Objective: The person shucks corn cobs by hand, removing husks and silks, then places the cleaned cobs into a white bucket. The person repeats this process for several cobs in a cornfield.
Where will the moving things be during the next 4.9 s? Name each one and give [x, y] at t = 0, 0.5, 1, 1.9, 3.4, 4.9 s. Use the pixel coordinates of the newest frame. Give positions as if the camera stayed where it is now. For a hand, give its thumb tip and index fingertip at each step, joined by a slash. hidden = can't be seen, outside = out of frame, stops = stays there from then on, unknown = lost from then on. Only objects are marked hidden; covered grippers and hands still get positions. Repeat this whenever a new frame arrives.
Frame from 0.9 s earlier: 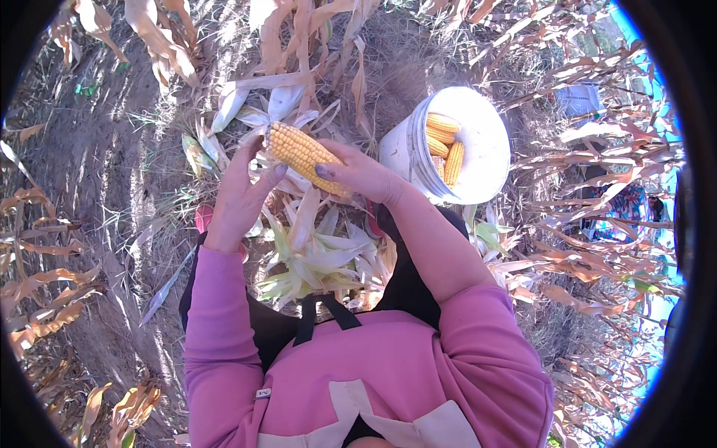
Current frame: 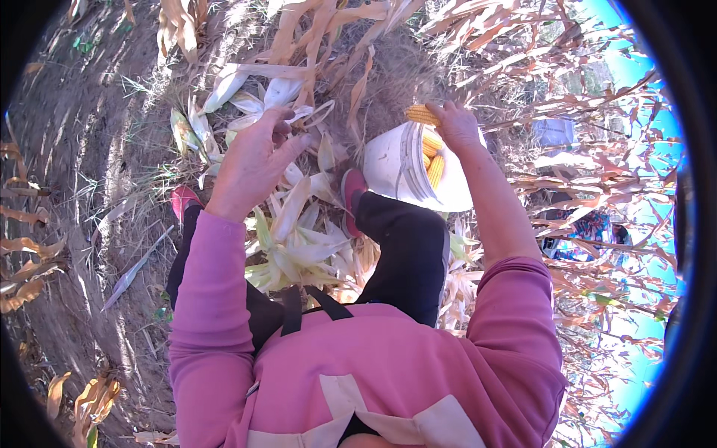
husked yellow corn cob: [428, 115] [421, 94] [414, 105] [430, 106] [323, 141] [315, 148]
left hand: [304, 139]/[288, 115] [301, 141]/[288, 118] [301, 140]/[289, 119] [308, 145]/[295, 122] [326, 162]/[326, 113] [325, 167]/[322, 123]
right hand: [439, 125]/[428, 104] [431, 122]/[422, 96] [422, 128]/[419, 98] [433, 123]/[433, 92] [308, 155]/[305, 114] [302, 175]/[301, 131]

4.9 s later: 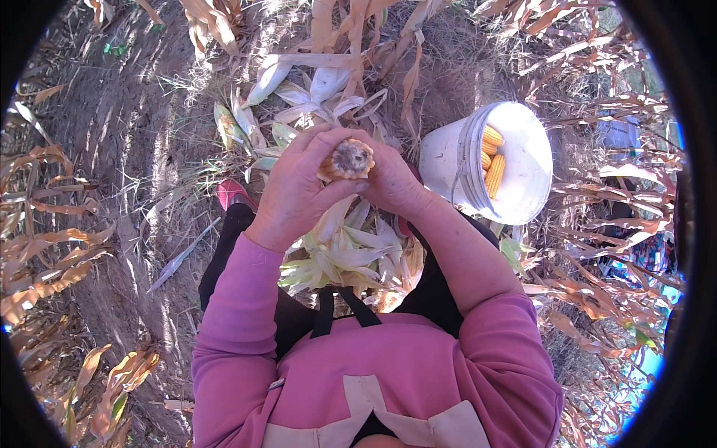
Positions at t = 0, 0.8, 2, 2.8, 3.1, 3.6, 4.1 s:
husked yellow corn cob: [348, 160] [353, 155] [359, 150] [363, 151] [359, 157] [360, 148] [367, 144]
left hand: [357, 185]/[352, 134] [354, 178]/[351, 130] [332, 162]/[328, 153] [338, 163]/[333, 155] [335, 165]/[328, 163] [336, 153]/[328, 153] [327, 151]/[326, 152]
right hand: [338, 186]/[335, 138] [338, 185]/[338, 127] [362, 163]/[357, 128] [366, 164]/[363, 130] [369, 161]/[360, 135] [370, 156]/[362, 127] [361, 165]/[361, 120]

